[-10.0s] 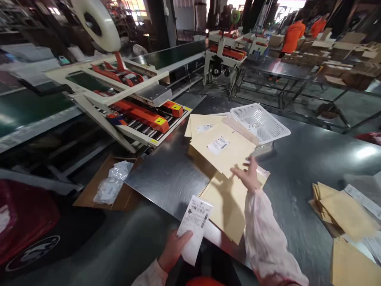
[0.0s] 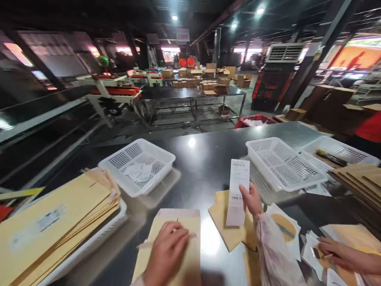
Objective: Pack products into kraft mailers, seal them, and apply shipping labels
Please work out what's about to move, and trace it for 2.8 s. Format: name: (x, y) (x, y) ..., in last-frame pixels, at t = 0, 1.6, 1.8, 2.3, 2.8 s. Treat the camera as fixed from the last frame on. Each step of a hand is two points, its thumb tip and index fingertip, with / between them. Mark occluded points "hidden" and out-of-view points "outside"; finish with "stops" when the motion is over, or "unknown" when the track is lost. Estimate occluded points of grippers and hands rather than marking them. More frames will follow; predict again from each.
strip of white shipping labels: (238, 192) outside outside outside outside
left hand: (185, 234)/(189, 233) (173, 237)/(172, 229) outside outside outside
right hand: (237, 181)/(237, 182) outside outside outside unknown

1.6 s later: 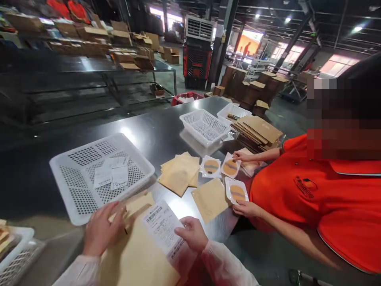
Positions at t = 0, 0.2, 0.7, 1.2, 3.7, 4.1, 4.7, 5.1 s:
strip of white shipping labels: (167, 234) (166, 258) (159, 276) (156, 269) (150, 262) (151, 278) outside outside
left hand: (124, 205)/(122, 203) (140, 245)/(147, 239) (143, 278)/(142, 270) (140, 269)/(140, 264) (140, 261)/(135, 256) outside/(143, 269) outside outside
right hand: (174, 230)/(176, 226) (172, 253)/(175, 243) (166, 275)/(171, 261) unknown

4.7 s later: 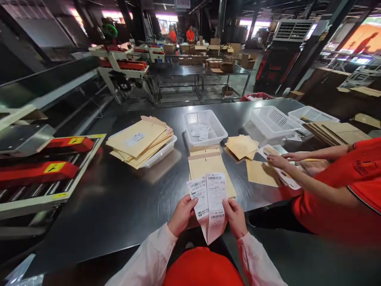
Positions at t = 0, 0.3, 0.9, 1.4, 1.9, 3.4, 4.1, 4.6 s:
strip of white shipping labels: (210, 205) (204, 217) (228, 239) (224, 219) (221, 229) hidden (175, 210) (175, 205)
kraft mailer: (210, 171) (210, 171) (210, 171) (210, 171) (210, 171) (205, 186) (211, 182) (208, 177)
left hand: (201, 198)/(202, 195) (196, 213)/(200, 211) (206, 241)/(205, 236) (217, 222)/(212, 214) (222, 221)/(221, 218) unknown
right hand: (222, 200)/(218, 201) (214, 216)/(212, 214) (235, 219)/(235, 219) (229, 226)/(233, 228) (221, 211)/(217, 208) (211, 185)/(217, 174) (217, 172)/(220, 168) unknown

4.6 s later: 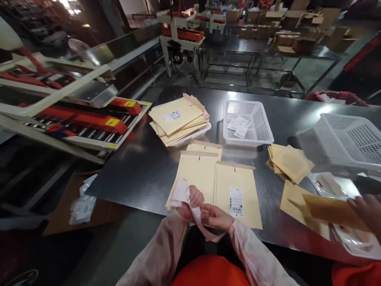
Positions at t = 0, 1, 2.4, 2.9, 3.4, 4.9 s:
strip of white shipping labels: (189, 207) (187, 206) (184, 222) (197, 219) (194, 208) (182, 221)
kraft mailer: (195, 176) (195, 176) (199, 177) (240, 198) (240, 198) hidden
kraft mailer: hidden hidden hidden (196, 177) (196, 177) (232, 199)
left hand: (187, 182)/(191, 199) (199, 211)/(200, 213) (183, 225)/(180, 231) (195, 217)/(196, 216) (194, 200)/(195, 202) (182, 225)/(184, 226)

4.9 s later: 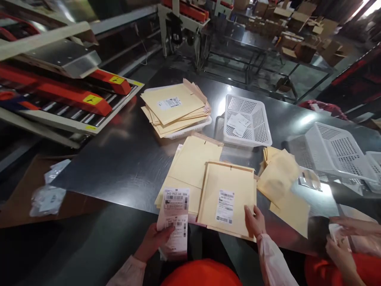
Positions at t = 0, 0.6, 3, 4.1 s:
strip of white shipping labels: (175, 221) (183, 214) (191, 224) (159, 233)
kraft mailer: (228, 200) (237, 210) hidden hidden
left hand: (175, 226)/(176, 226) (187, 203)/(187, 205) (191, 215)/(191, 213) (160, 242)/(160, 247)
right hand: (245, 202)/(245, 203) (186, 210)/(187, 202) (192, 216)/(191, 209) (201, 167)/(208, 165)

